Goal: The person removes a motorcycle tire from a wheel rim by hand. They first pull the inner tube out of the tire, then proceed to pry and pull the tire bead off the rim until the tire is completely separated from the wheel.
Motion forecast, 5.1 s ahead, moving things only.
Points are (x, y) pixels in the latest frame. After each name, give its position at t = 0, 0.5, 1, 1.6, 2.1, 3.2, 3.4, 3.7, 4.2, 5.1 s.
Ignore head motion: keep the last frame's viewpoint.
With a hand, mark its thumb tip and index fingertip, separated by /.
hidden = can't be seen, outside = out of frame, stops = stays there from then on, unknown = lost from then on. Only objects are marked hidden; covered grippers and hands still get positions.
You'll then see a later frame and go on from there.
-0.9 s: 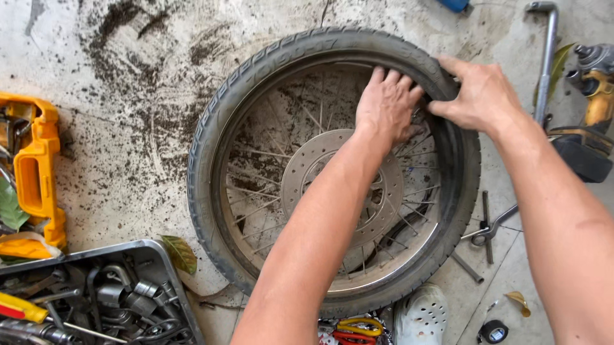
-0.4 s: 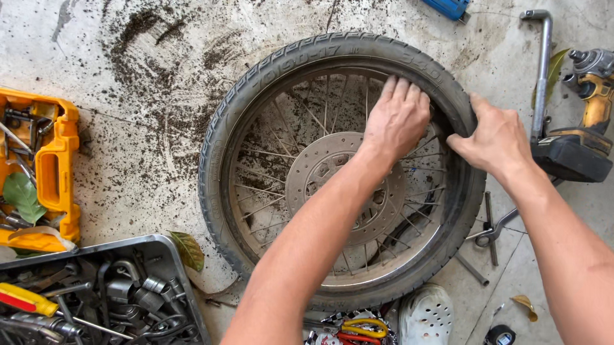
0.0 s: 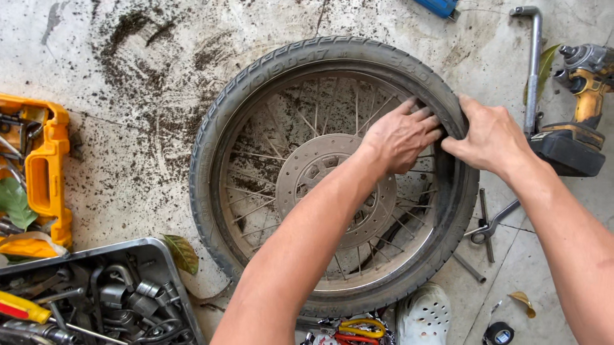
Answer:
spoked motorcycle wheel with tire: (334, 179) (333, 183) (332, 189) (329, 192) (325, 197) (327, 200) (327, 200) (325, 200) (322, 200) (277, 133)
left hand: (421, 151)/(446, 131) (416, 115)/(417, 103) (411, 142)/(408, 116) (384, 137)/(385, 104) (404, 172)/(411, 134) (413, 190)/(429, 146) (415, 182)/(422, 142) (405, 164)/(409, 136) (401, 212)/(420, 170) (313, 258)/(303, 238)
right hand: (449, 140)/(452, 100) (435, 131)/(453, 86) (443, 141)/(458, 100) (423, 126)/(435, 85) (426, 138)/(435, 89) (436, 156)/(438, 118) (437, 153)/(435, 113) (425, 167)/(449, 113) (431, 186)/(461, 150) (382, 198)/(415, 195)

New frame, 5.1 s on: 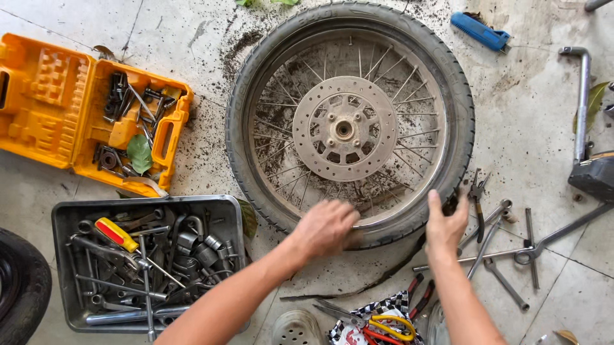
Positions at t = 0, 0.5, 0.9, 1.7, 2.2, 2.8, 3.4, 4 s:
left hand: (362, 236)/(355, 219) (340, 236)/(344, 225) (324, 239)/(335, 234) (259, 216)/(281, 199) (322, 259)/(318, 225) (369, 260)/(368, 214) (364, 254)/(361, 212) (330, 255)/(333, 214)
right hand: (432, 191)/(463, 197) (448, 211)/(413, 201) (425, 211)/(418, 212) (343, 257)/(358, 238) (433, 190)/(430, 181) (383, 214)/(387, 213) (375, 215)/(381, 217) (349, 216)/(345, 217)

